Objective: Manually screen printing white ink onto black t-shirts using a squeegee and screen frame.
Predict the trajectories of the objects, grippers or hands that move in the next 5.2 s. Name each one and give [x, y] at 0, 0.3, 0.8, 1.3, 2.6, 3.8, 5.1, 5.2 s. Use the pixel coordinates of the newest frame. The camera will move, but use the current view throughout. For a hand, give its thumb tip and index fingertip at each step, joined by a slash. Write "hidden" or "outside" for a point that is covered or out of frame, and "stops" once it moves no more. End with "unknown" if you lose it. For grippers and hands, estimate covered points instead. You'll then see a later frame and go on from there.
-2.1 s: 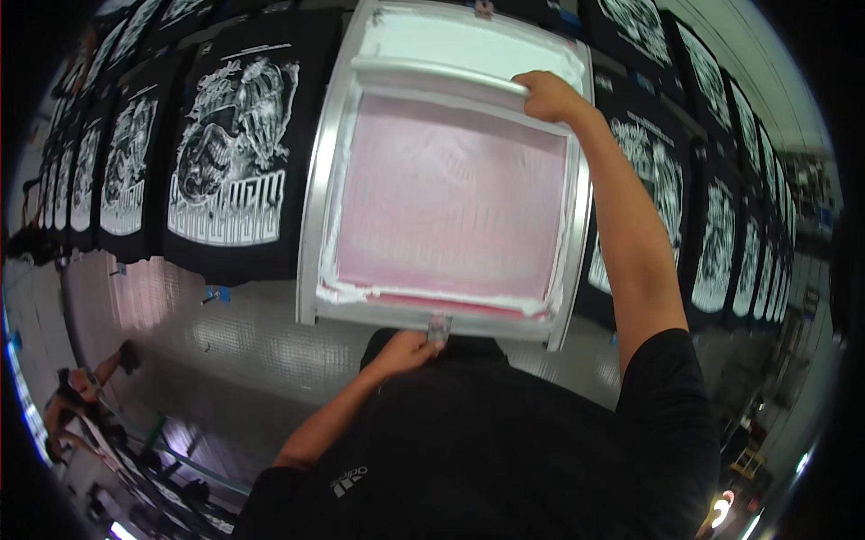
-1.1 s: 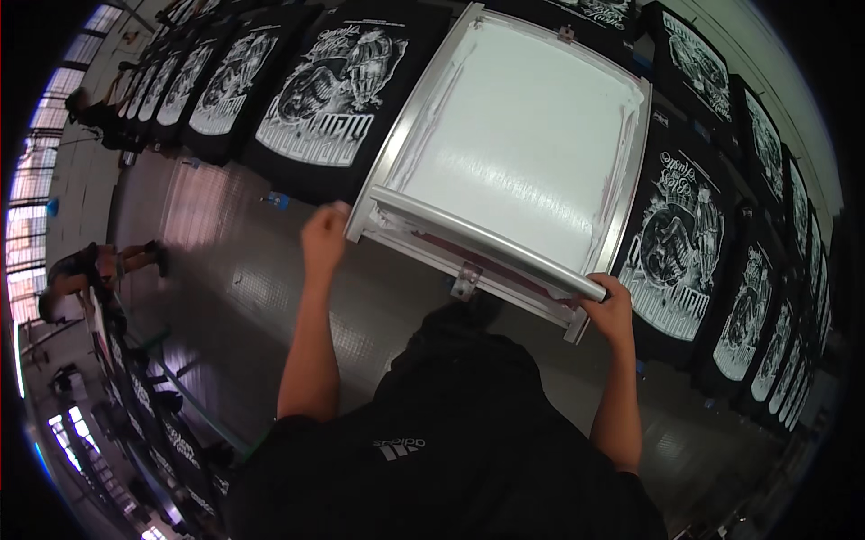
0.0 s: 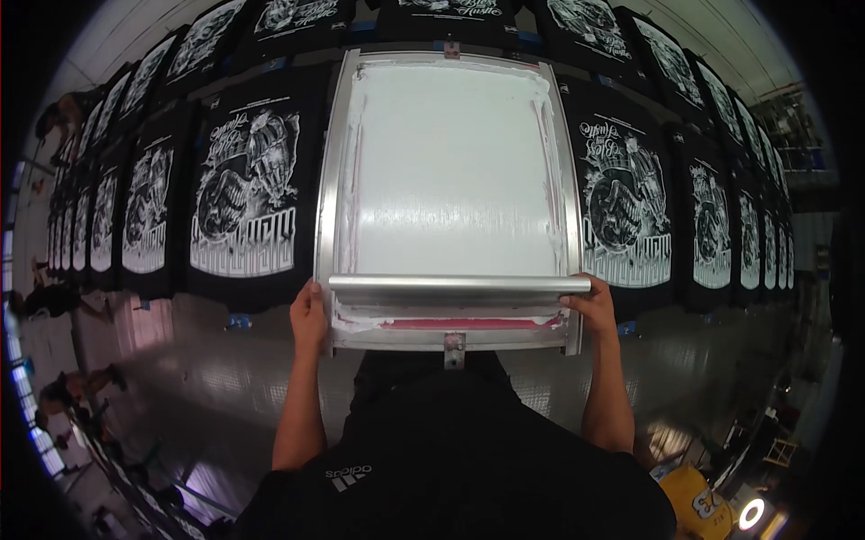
metal-handled squeegee: [459, 289] [460, 266] [450, 265] [463, 273] [448, 306] [449, 314] [447, 268] [449, 307]
left hand: [314, 284]/[318, 278] [319, 263]/[323, 262] [315, 266]/[318, 261] outside [353, 315]/[357, 291] [355, 324]/[356, 305] [344, 279]/[351, 254] [352, 318]/[357, 296]
right hand: [562, 301]/[565, 285] [564, 278]/[568, 262] [550, 281]/[552, 263] [561, 292]/[562, 282] [549, 312]/[540, 294] [551, 322]/[543, 302] [558, 276]/[542, 258] [548, 317]/[535, 299]

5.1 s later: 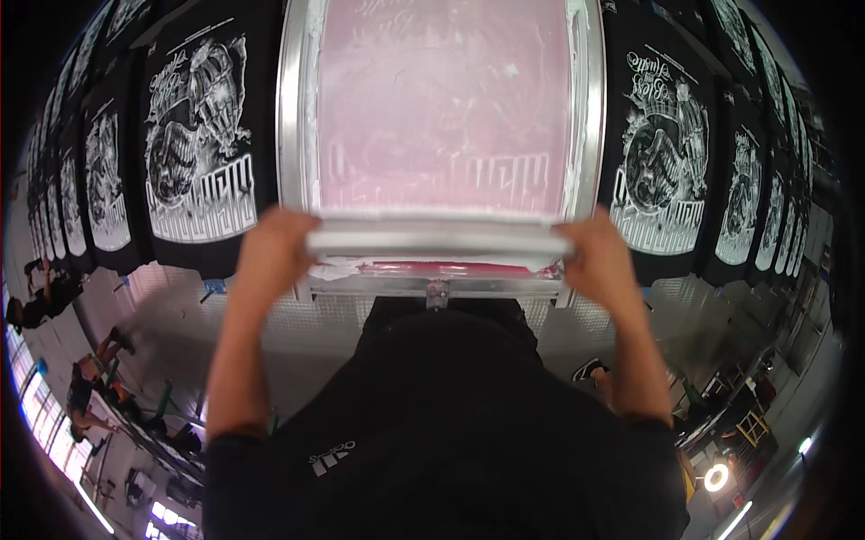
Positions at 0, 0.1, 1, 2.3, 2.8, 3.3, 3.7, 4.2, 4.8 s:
aluminum screen printing frame: [442, 121] [442, 121] [442, 121] [442, 121] [442, 121] [440, 117] [449, 132] [473, 146] [547, 146]
metal-handled squeegee: [438, 239] [440, 283] outside outside outside [413, 3] [450, 290] [451, 272] [536, 263]
left hand: [311, 253]/[316, 224] [326, 294]/[329, 272] outside outside [422, 318]/[405, 327] [447, 316]/[427, 327] [452, 306]/[444, 308] [353, 303]/[348, 302] [322, 260]/[338, 251]
right hand: [575, 254]/[559, 228] [556, 297]/[543, 274] outside outside outside [524, 11]/outside [506, 303]/[489, 286] [559, 281]/[566, 256] [641, 276]/[644, 253]

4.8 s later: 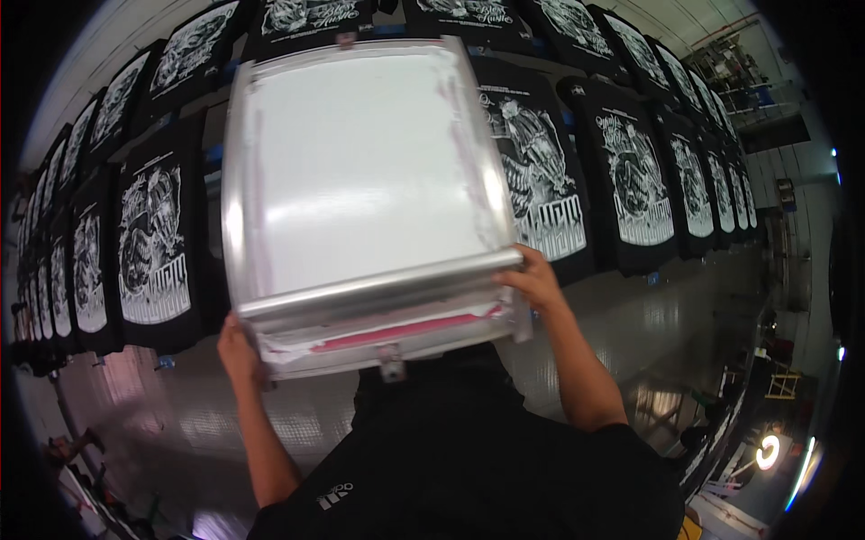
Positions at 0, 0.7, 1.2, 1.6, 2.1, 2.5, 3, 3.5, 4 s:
aluminum screen printing frame: [368, 200] [514, 190] [500, 184] stops
metal-handled squeegee: [381, 297] [535, 263] [526, 252] [524, 258] [538, 201] [499, 104] [556, 287] [540, 264] [497, 76]
left hand: [228, 319]/[243, 316] [414, 278]/[408, 279] [404, 265]/[395, 265] [416, 273]/[401, 270] [464, 208]/[461, 196] [432, 113]/[433, 96] [479, 313]/[482, 297] [466, 293]/[473, 270] [449, 80]/[433, 66]
right hand: [497, 280]/[495, 260] [619, 253]/[616, 240] [608, 247]/[605, 234] [609, 254]/[606, 241] [608, 203]/[600, 192] [557, 113]/[550, 103] [620, 279]/[613, 266] [605, 270]/[594, 253] [560, 88]/[548, 78]

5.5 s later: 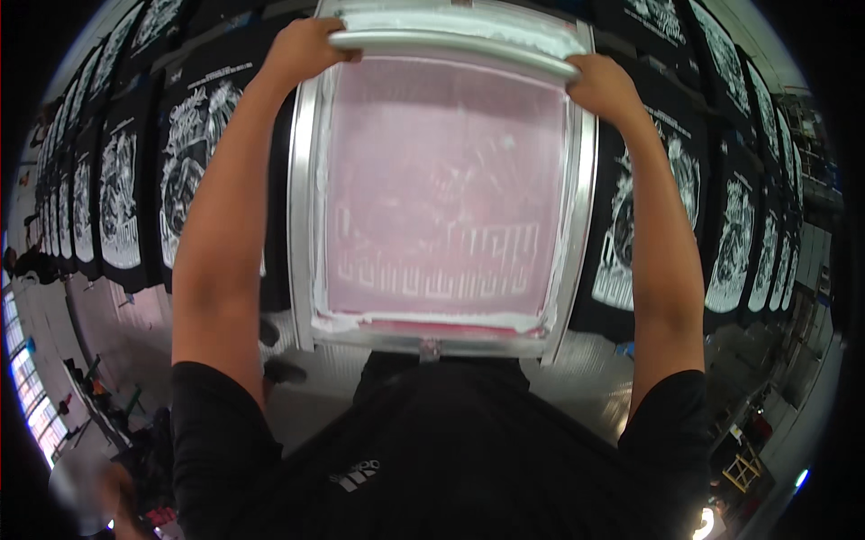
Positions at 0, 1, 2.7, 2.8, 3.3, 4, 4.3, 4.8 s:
aluminum screen printing frame: [443, 173] [443, 173] [439, 186] [439, 183] [431, 180] [408, 202] [410, 224] [435, 243]
metal-handled squeegee: [457, 47] [448, 102] [430, 352] [432, 350] [443, 41] [533, 268] [426, 361] [429, 341]
left hand: [356, 57]/[343, 38] [340, 109]/[345, 87] [442, 356]/[436, 362] [441, 356]/[437, 362] [440, 366]/[434, 372] [429, 379]/[441, 371] [395, 400]/[415, 371] [330, 397]/[342, 380]
right hand: [575, 85]/[563, 60] [561, 135]/[552, 117] [481, 360]/[465, 344] [483, 368]/[467, 351] [501, 56]/[484, 38] [518, 326]/[522, 289] [413, 376]/[422, 349] [415, 349]/[409, 338]

